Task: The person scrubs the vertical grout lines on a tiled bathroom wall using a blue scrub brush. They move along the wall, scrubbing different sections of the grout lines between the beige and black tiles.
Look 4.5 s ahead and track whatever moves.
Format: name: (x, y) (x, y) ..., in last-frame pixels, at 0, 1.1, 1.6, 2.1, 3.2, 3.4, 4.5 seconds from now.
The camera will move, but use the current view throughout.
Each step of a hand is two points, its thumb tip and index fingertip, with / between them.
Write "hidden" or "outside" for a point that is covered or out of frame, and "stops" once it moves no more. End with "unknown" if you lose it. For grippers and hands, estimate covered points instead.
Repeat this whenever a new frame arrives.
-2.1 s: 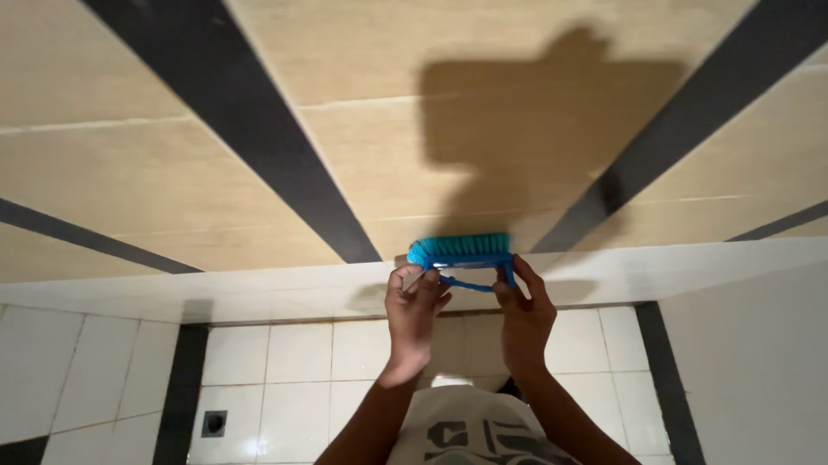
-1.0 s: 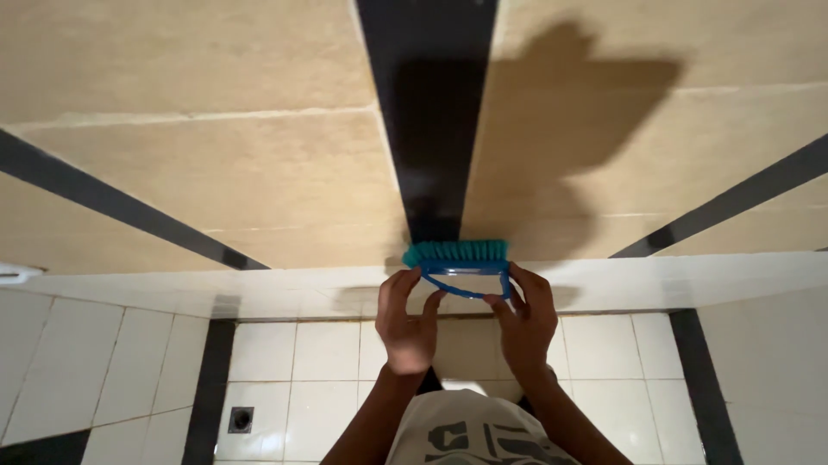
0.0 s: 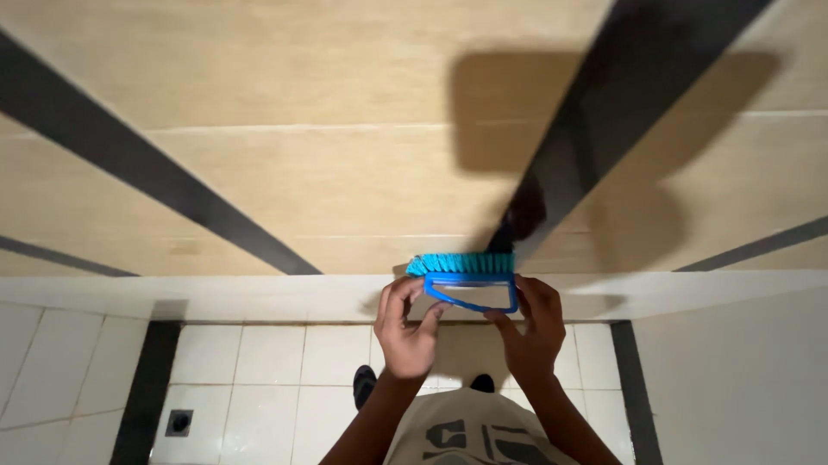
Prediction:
blue scrub brush: (466, 278) (421, 276) (341, 277) (288, 278) (446, 277) (478, 277) (448, 278)
left hand: (441, 304)/(422, 281) (391, 303)/(377, 273) (315, 302)/(287, 273) (265, 304)/(237, 275) (422, 301)/(404, 272) (448, 300)/(437, 274) (411, 303)/(406, 276)
right hand: (487, 313)/(515, 278) (448, 311)/(461, 282) (371, 311)/(382, 279) (315, 312)/(326, 280) (467, 313)/(486, 278) (496, 313)/(516, 280) (467, 315)/(487, 280)

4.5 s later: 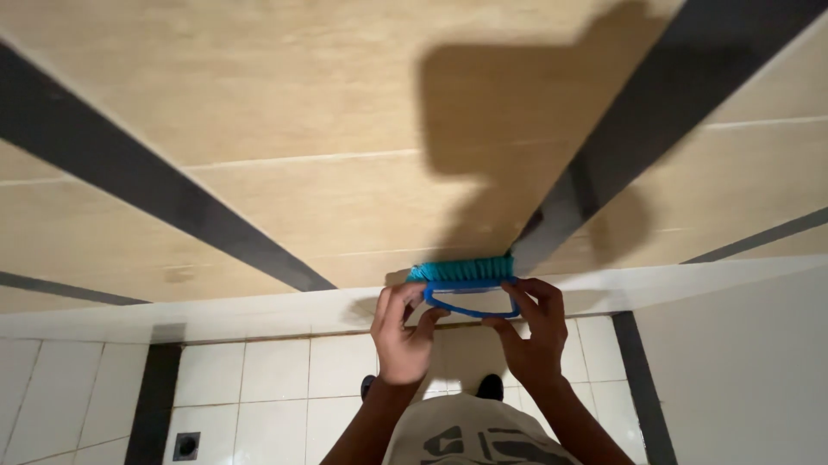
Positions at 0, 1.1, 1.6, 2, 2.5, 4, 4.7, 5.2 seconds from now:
blue scrub brush: (466, 284) (323, 294) (341, 292) (404, 285) (488, 280) (427, 285) (347, 290) (375, 287)
left hand: (431, 312)/(426, 286) (298, 320)/(273, 293) (318, 318)/(294, 292) (377, 313)/(359, 286) (463, 305)/(450, 279) (401, 313)/(380, 289) (337, 326)/(305, 301) (361, 321)/(351, 295)
right hand: (486, 320)/(505, 284) (347, 328)/(357, 293) (366, 328)/(379, 292) (427, 322)/(444, 285) (508, 313)/(530, 279) (452, 321)/(470, 280) (376, 325)/(393, 283) (403, 324)/(415, 281)

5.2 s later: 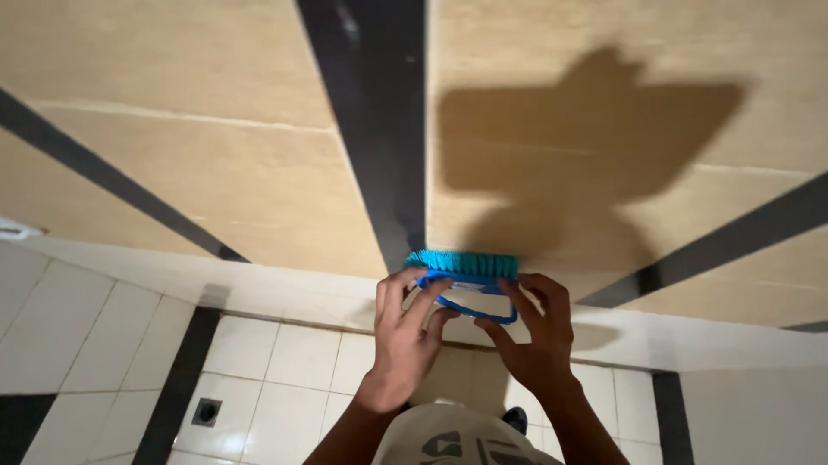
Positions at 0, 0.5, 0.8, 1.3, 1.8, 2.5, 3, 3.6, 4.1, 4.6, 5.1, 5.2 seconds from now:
blue scrub brush: (466, 280) (548, 287) (607, 293) (684, 304) (725, 293) (656, 293) (619, 298) (625, 299) (736, 308) (816, 322) (813, 335) (804, 335)
left hand: (446, 310)/(448, 281) (530, 321)/(541, 291) (590, 326)/(602, 296) (658, 336)/(683, 306) (698, 327)/(724, 307) (634, 326)/(646, 306) (601, 327)/(604, 312) (602, 325)/(609, 310) (711, 336)/(727, 322) (780, 347)/(801, 330) (783, 356)/(805, 331) (771, 359)/(795, 333)
right hand: (481, 322)/(505, 282) (559, 334)/(560, 299) (614, 338)/(624, 305) (691, 350)/(709, 317) (729, 342)/(751, 324) (662, 339)/(677, 316) (627, 339)/(633, 322) (632, 340)/(641, 326) (741, 348)/(754, 323) (822, 365)/outside (824, 370)/outside (815, 373)/(819, 346)

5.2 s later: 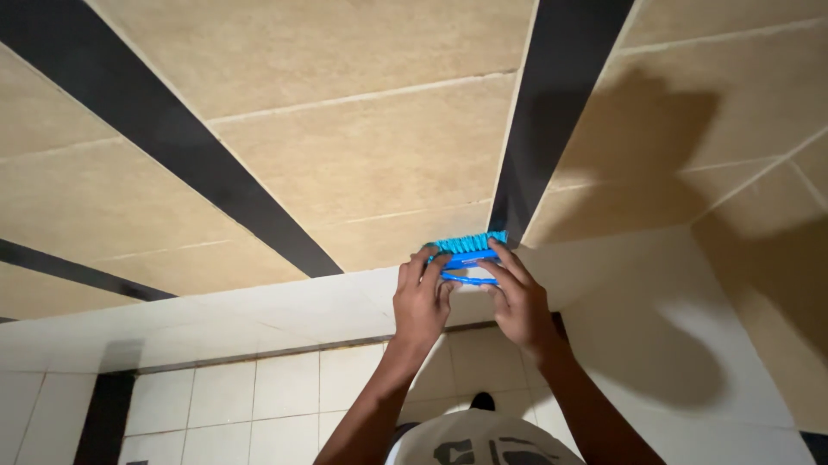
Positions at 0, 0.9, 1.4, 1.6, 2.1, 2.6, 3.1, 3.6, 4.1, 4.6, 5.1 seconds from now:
blue scrub brush: (468, 257) (391, 259) (372, 280) (380, 290) (405, 312) (478, 336) (516, 345) (485, 333) (474, 343) (499, 371) (527, 431)
left hand: (450, 285)/(447, 258) (376, 287)/(340, 268) (380, 304)/(358, 275) (383, 315)/(360, 286) (404, 341)/(390, 308) (472, 364)/(465, 333) (514, 375)/(501, 343) (483, 363)/(473, 328) (465, 375)/(462, 326) (471, 392)/(489, 351) (489, 444)/(519, 406)
right hand: (493, 287)/(482, 263) (409, 290)/(409, 271) (385, 320)/(392, 284) (389, 330)/(404, 290) (405, 356)/(426, 323) (465, 381)/(493, 350) (511, 392)/(537, 359) (476, 377)/(503, 340) (467, 384)/(491, 354) (477, 400)/(508, 385) (496, 454)/(534, 449)

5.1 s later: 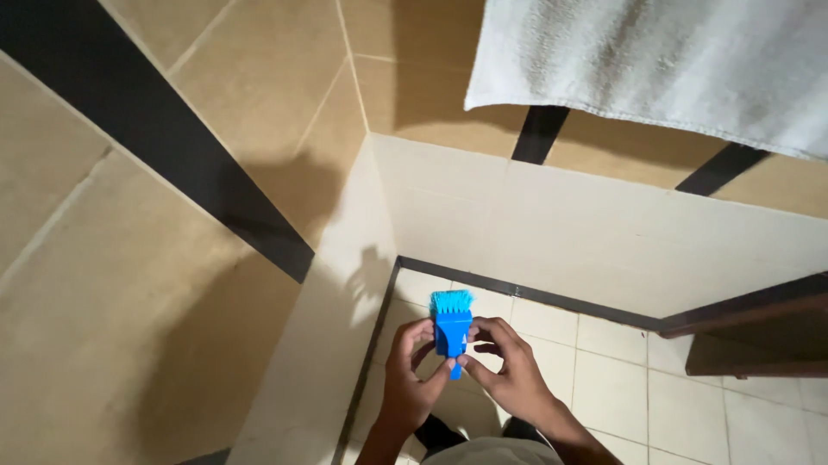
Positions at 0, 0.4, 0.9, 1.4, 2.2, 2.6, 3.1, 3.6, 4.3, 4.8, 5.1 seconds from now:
blue scrub brush: (452, 325) (494, 336) (533, 383) outside outside outside outside outside outside outside outside
left hand: (451, 363)/(432, 322) (495, 376)/(471, 334) (547, 425)/(515, 385) outside outside outside outside outside outside outside outside
right hand: (459, 360)/(465, 327) (505, 370)/(508, 336) (553, 419)/(546, 380) outside/(526, 453) outside outside outside outside outside/(259, 421) outside outside

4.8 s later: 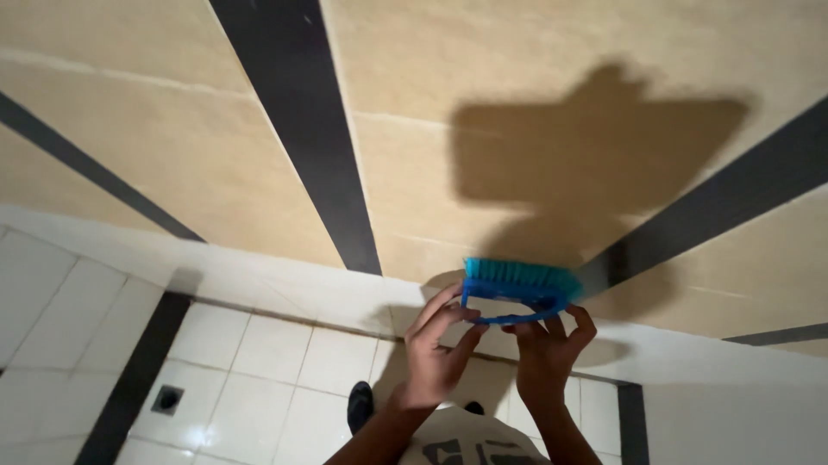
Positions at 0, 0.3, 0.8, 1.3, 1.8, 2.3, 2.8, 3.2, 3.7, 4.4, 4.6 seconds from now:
blue scrub brush: (517, 291) (465, 283) (388, 269) (400, 273) (480, 285) (558, 301) (528, 294) (466, 282) (393, 269) (391, 266) (424, 273)
left hand: (482, 328)/(473, 313) (429, 319)/(417, 302) (355, 303)/(341, 283) (362, 302)/(354, 289) (438, 320)/(439, 305) (520, 334)/(521, 323) (489, 327)/(499, 312) (428, 315)/(432, 295) (360, 301)/(360, 285) (358, 300)/(362, 290) (388, 309)/(395, 295)
right hand: (521, 324)/(566, 304) (473, 319)/(512, 299) (398, 300)/(429, 268) (409, 304)/(443, 274) (495, 317)/(527, 287) (569, 332)/(607, 310) (539, 326)/(574, 304) (479, 316)/(507, 288) (408, 301)/(432, 272) (408, 299)/(430, 268) (441, 306)/(461, 275)

